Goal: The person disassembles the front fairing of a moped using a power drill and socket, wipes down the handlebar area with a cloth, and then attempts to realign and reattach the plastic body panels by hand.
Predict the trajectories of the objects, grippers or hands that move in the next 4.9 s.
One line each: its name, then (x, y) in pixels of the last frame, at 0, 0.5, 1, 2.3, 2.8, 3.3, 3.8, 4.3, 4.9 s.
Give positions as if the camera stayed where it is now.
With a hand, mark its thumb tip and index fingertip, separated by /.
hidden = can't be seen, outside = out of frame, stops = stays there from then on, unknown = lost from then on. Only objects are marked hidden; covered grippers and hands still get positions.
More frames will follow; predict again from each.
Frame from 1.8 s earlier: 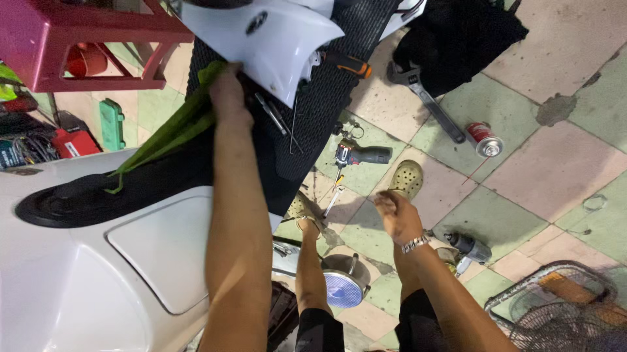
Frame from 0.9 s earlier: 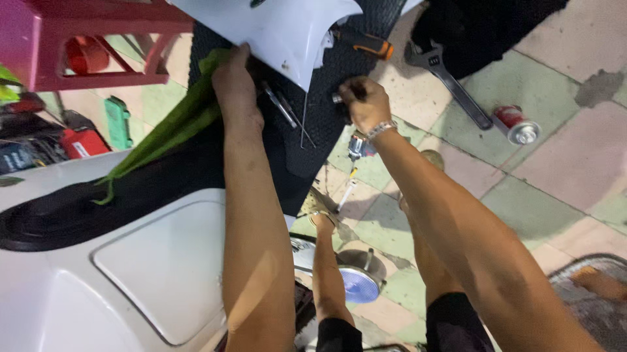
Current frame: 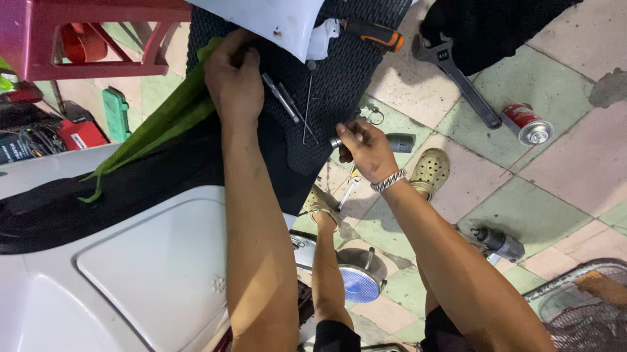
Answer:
white plastic body panel with oval emblem: (272, 18) (271, 14) (293, 34) (320, 68) (322, 84) stops
short metal socket-like collar: (337, 143) (346, 148) (366, 163) hidden (380, 245) (331, 273) (352, 306) (338, 314) (323, 323)
left hand: (251, 51)/(253, 29) (252, 49)/(250, 19) (290, 76)/(280, 59) (286, 104)/(277, 98) (384, 254)/(376, 245) (333, 281)/(329, 269) (351, 306)/(343, 308) (319, 309)/(319, 307) (325, 312)/(325, 313)
right hand: (339, 128)/(341, 139) (346, 136)/(346, 142) (376, 147)/(365, 143) (340, 111)/(346, 98) (385, 234)/(379, 224) (333, 263)/(331, 255) (365, 284)/(363, 273) (343, 306)/(341, 292) outside/(403, 340)

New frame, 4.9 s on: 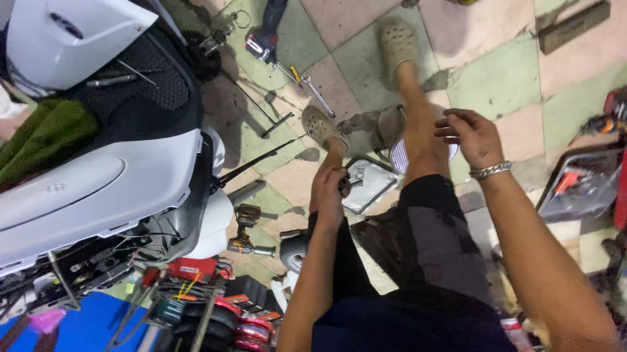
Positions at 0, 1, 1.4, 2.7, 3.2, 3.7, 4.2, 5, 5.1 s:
large grey deep socket: (263, 251) (263, 251) (263, 251) (263, 251) (263, 251) (266, 252) (272, 256) outside outside
long dark deep socket: (292, 234) (292, 234) (292, 234) (292, 234) (292, 234) (299, 215) (305, 237) (375, 320) (409, 335)
left hand: (341, 174)/(344, 175) (402, 111)/(406, 114) (425, 110)/(430, 111) (319, 280)/(319, 276) (297, 229)/(301, 228) (274, 218)/(276, 219) (303, 253)/(311, 243) (384, 343)/(372, 343) outside
right hand: (453, 117)/(445, 113) outside (474, 10)/(465, 14) (305, 278)/(301, 262) (253, 247)/(250, 257) (257, 246)/(258, 243) (265, 253)/(262, 247) outside outside

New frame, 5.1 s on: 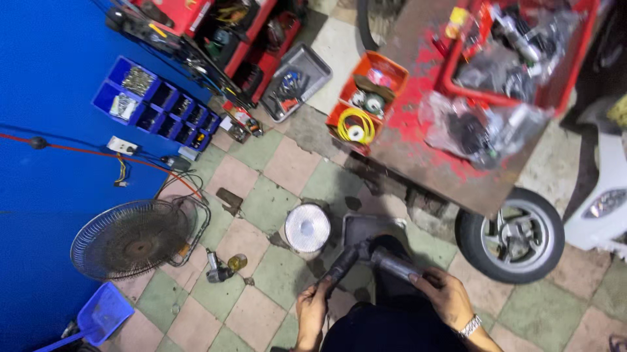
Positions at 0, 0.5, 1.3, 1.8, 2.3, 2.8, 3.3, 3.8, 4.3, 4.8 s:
large grey deep socket: (396, 266) (313, 141) (166, 3) (162, 15) (168, 13) (183, 28) (170, 26) (169, 22) (173, 20) (177, 19)
long dark deep socket: (341, 266) (264, 171) (167, 71) (164, 46) (171, 20) (157, 8) hidden hidden hidden hidden
left hand: (326, 279)/(326, 298) (248, 177)/(257, 186) (148, 66)/(159, 80) (152, 37)/(158, 53) (169, 4)/(166, 19) outside/(151, 8) outside (160, 26)/(158, 23) (158, 22)/(152, 27) (226, 134)/(236, 140)
right hand: (414, 278)/(422, 271) (331, 145)/(340, 150) (171, 9)/(185, 3) (166, 26)/(172, 19) (175, 25)/(174, 22) (188, 37)/(187, 36) (177, 43)/(176, 31) (179, 37)/(176, 31) (178, 23)/(182, 39) outside

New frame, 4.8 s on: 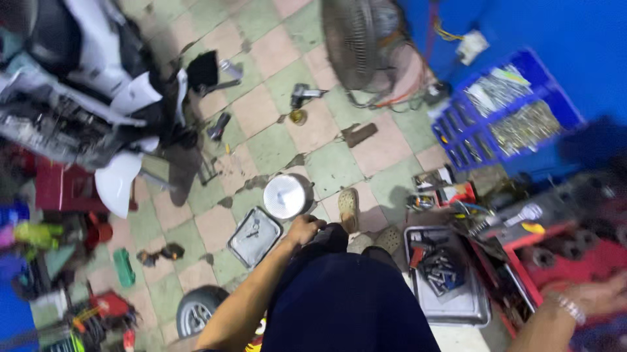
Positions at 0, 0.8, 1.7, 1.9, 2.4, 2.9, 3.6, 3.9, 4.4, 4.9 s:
orange and black cordless impact wrench: (160, 254) (160, 254) (160, 254) (160, 254) (160, 254) (160, 254) (160, 254) (160, 254) (160, 254) (133, 255)
slim chrome socket extension: hidden hidden (144, 118) (144, 118) (144, 118) (136, 107) (121, 155) (131, 203) (164, 265) (126, 286)
left hand: (323, 222)/(319, 224) (263, 214)/(270, 216) (177, 108)/(181, 108) (164, 114)/(168, 121) (157, 119)/(158, 126) (146, 110)/(150, 108) (123, 149)/(128, 147) (132, 203)/(138, 200) (168, 264)/(169, 261) (133, 285)/(132, 281)
right hand: (624, 265)/(617, 251) (287, 204)/(294, 190) (210, 99)/(217, 97) (205, 79)/(211, 82) (230, 75)/(238, 77) (201, 71)/(210, 73) (125, 141)/(134, 142) (122, 181)/(130, 179) (152, 249)/(143, 252) (136, 251)/(135, 249)

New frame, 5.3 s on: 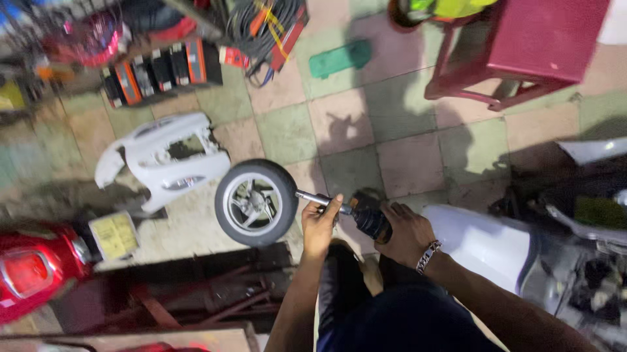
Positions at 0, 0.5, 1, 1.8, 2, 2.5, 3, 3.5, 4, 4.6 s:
short metal socket-like collar: hidden hidden (474, 289) (535, 320) (549, 311) (575, 291) outside hidden hidden hidden
orange and black cordless impact wrench: (372, 217) (443, 286) outside outside outside outside outside outside outside outside
slim chrome socket extension: (319, 199) (402, 208) (521, 308) (485, 317) (475, 313) (518, 314) (545, 333) (567, 341) outside outside
left hand: (338, 197)/(335, 207) (428, 227)/(414, 228) (515, 275)/(506, 293) (597, 314)/(542, 317) (602, 326)/(543, 322) (605, 299)/(576, 293) outside outside outside outside
right hand: (379, 244)/(382, 202) (428, 320)/(463, 273) outside outside outside outside outside outside outside outside

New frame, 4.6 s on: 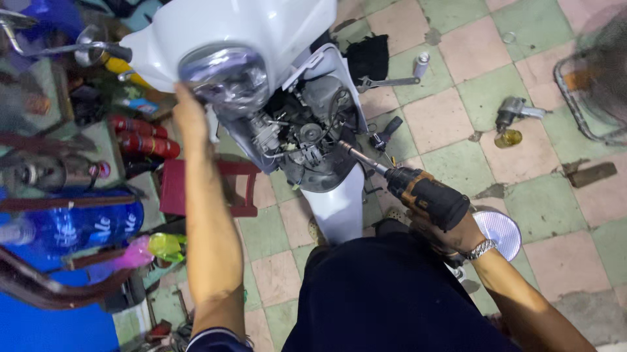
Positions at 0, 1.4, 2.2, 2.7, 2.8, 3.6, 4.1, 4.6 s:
short metal socket-like collar: hidden hidden (389, 186) (335, 157) (320, 142) (276, 92) hidden hidden
orange and black cordless impact wrench: (429, 196) (439, 210) (439, 193) stops
slim chrome socket extension: (362, 157) (469, 174) (463, 171) stops
white moped handlebar with headlight: (235, 49) (214, 56) stops
left hand: (175, 83)/(201, 91) (355, 204)/(360, 203) (390, 187)/(386, 182) (339, 158)/(335, 147) (322, 151)/(320, 132) (291, 146)/(285, 124) (295, 146)/(289, 126) (291, 144)/(287, 131)
right hand: (409, 218)/(410, 196) (439, 196)/(437, 201) (434, 182)/(435, 181) (335, 162)/(332, 155) (324, 146)/(324, 139) (279, 92)/(283, 81) (276, 86)/(288, 77) (281, 93)/(287, 85)

